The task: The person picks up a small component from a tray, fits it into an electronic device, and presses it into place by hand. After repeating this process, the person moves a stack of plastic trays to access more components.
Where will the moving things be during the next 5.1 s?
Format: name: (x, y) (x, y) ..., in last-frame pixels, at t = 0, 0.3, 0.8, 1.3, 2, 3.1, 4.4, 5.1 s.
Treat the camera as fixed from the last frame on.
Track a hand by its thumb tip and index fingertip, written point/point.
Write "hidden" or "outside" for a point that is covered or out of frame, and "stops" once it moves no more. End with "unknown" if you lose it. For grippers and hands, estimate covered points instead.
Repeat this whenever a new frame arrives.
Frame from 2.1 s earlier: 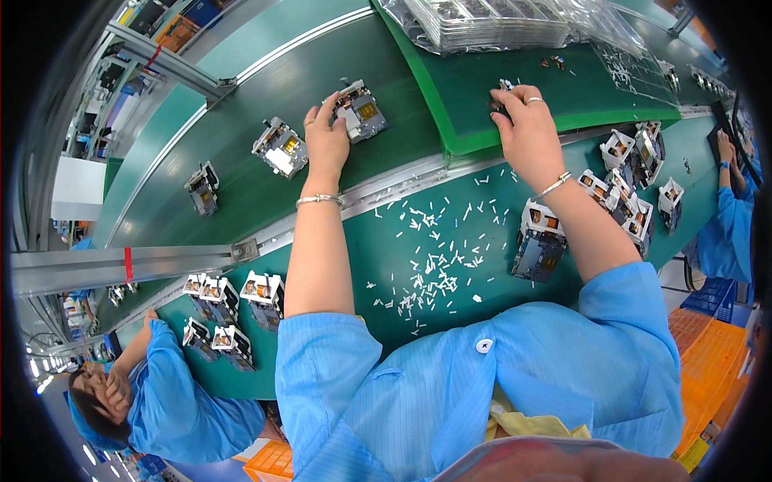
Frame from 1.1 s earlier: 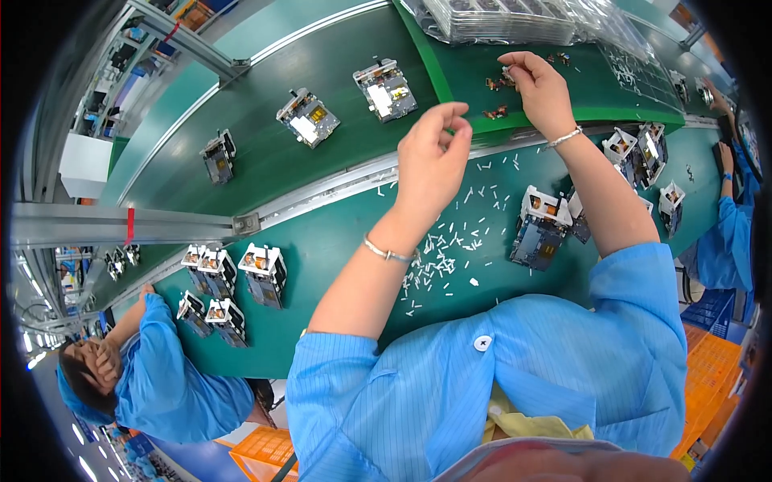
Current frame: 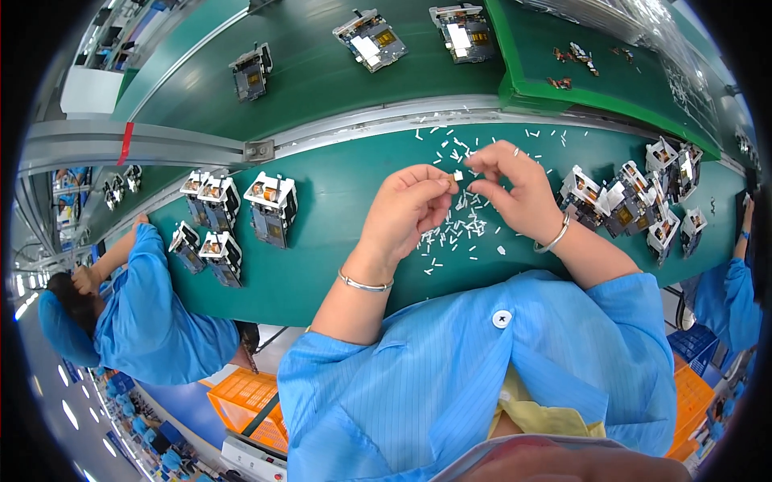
grey and white electronic device: (370, 41) (370, 41) (405, 55) (416, 160) (412, 160) (426, 156) (456, 23) (456, 23)
small flex cable component: (458, 176) (475, 166) (468, 173) (437, 158) hidden hidden hidden hidden
small flex cable component: hidden hidden hidden hidden hidden hidden (535, 73) (510, 109)
left hand: (443, 178)/(452, 187) (433, 130)/(427, 125) (396, 70)/(374, 42) (430, 173)/(415, 133) (428, 170)/(417, 133) (425, 158)/(419, 137) (525, 78)/(522, 70) (502, 115)/(505, 105)
right hand: (473, 186)/(473, 174) (479, 173)/(480, 165) (478, 173)/(475, 169) (450, 160)/(450, 155) (445, 153)/(444, 147) (442, 152)/(434, 132) (546, 78)/(544, 70) (520, 115)/(517, 103)

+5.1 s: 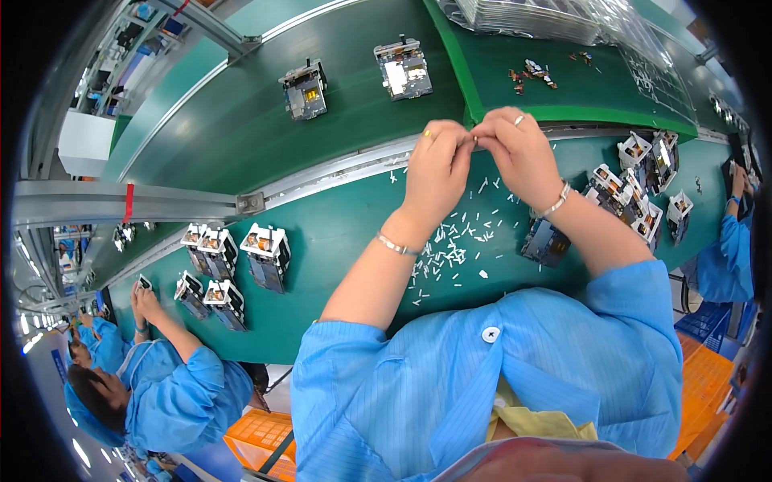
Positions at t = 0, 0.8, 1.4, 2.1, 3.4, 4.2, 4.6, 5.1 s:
grey and white electronic device: (304, 90) (304, 90) (327, 74) (373, 199) (370, 206) (368, 135) (351, 102) (351, 102)
small flex cable component: (474, 139) (416, 204) (417, 224) (418, 195) hidden hidden hidden hidden
left hand: (467, 145)/(468, 136) (408, 213)/(415, 210) (350, 93)/(302, 70) (409, 217)/(375, 172) (390, 199)/(386, 179) (350, 141)/(340, 120) (346, 111)/(324, 86) (422, 247)/(422, 245)
right hand: (485, 142)/(480, 132) (446, 246)/(447, 234) (424, 223)/(424, 219) (427, 196)/(426, 189) (406, 192)/(401, 174) (521, 128)/(520, 114) (525, 120)/(523, 107) (435, 237)/(426, 226)

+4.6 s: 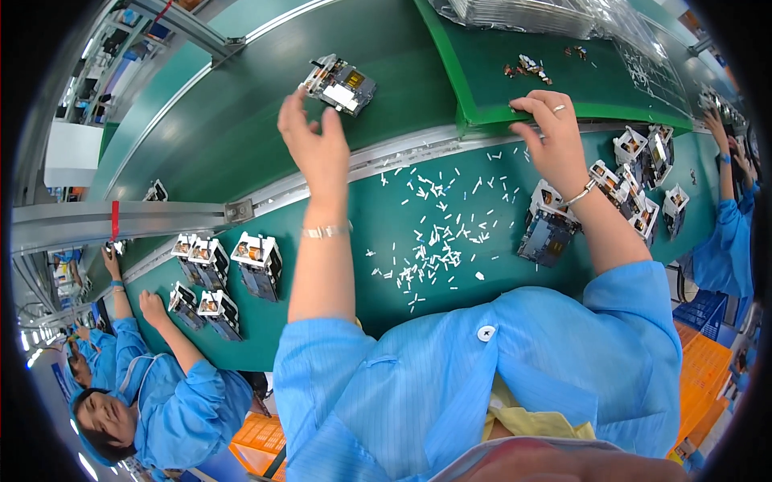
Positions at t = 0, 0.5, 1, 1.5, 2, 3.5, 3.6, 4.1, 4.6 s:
grey and white electronic device: (257, 264) (257, 264) (257, 264) (257, 264) (257, 264) (378, 220) (378, 221) (381, 218) (386, 211)
small flex cable component: hidden (418, 241) (408, 239) (396, 222) (432, 230) hidden hidden hidden hidden
left hand: (332, 114)/(308, 88) (416, 253)/(416, 251) (406, 247)/(408, 244) (387, 228)/(394, 227) (298, 252)/(266, 228) (395, 223)/(367, 185) (394, 221)/(368, 185) (389, 214)/(371, 184) (387, 211)/(373, 181)
right hand: (520, 118)/(518, 105) (430, 243)/(420, 232) (428, 241)/(418, 240) (433, 269)/(433, 262) (444, 232)/(442, 225) (400, 206)/(397, 202) (400, 207)/(397, 203) (405, 211)/(397, 202) (401, 203)/(396, 181)

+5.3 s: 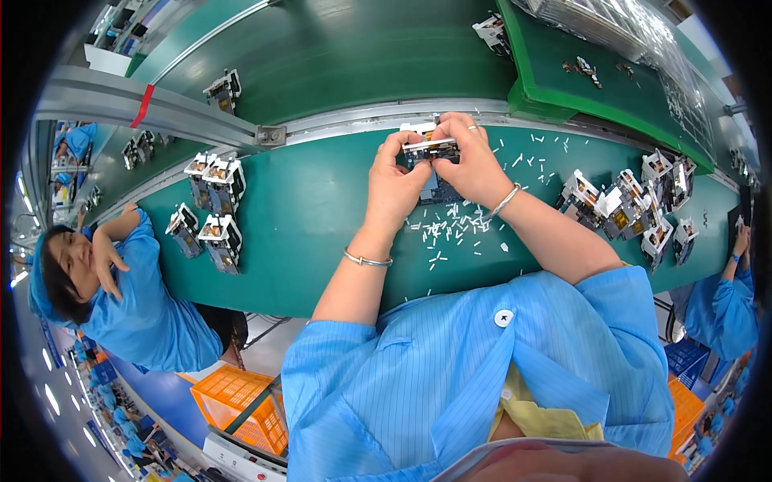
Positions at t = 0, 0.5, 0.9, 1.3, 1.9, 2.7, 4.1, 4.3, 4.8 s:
grey and white electronic device: (431, 159) (414, 44) (522, 18) stops
clear plastic component tray: hidden hidden hidden hidden hidden hidden outside outside (640, 50)
left hand: (424, 161)/(417, 141) (388, 57)/(371, 30) (438, 24)/outside outside outside outside (563, 10)/(582, 5) (572, 19)/(596, 15) (590, 64)/(624, 61)
right hand: (435, 164)/(434, 139) (582, 101)/(584, 87) (615, 42)/(616, 34) (606, 26)/(609, 26) (608, 22)/(613, 26) (624, 39)/(618, 35) (640, 38)/(634, 51) (641, 47)/(633, 60) (696, 113)/(669, 97)

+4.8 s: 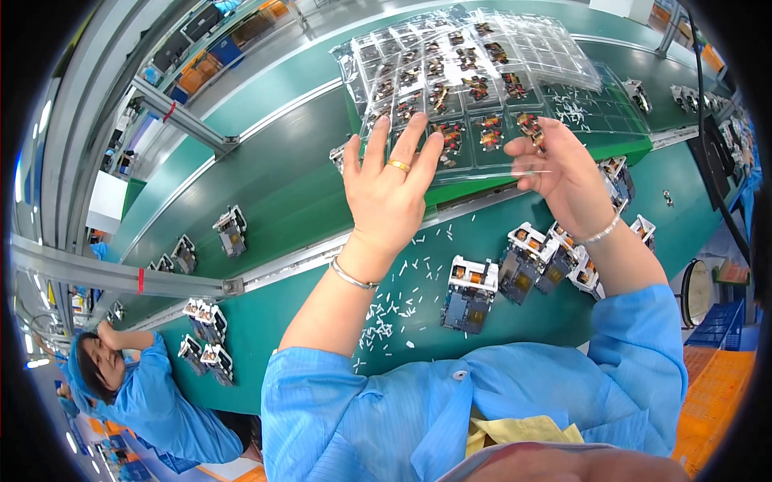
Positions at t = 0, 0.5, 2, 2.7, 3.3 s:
clear plastic component tray: (452, 106) (511, 160) (487, 97) (478, 93) (470, 89)
left hand: (407, 161)/(436, 136) (399, 189)/(418, 170) (404, 122)/(410, 106) (347, 170)/(338, 154) (355, 184)/(353, 184)
right hand: (552, 123)/(522, 125) (636, 68)/(594, 59) (614, 26)/(596, 32) (609, 20)/(589, 28) (595, 26)/(578, 38)

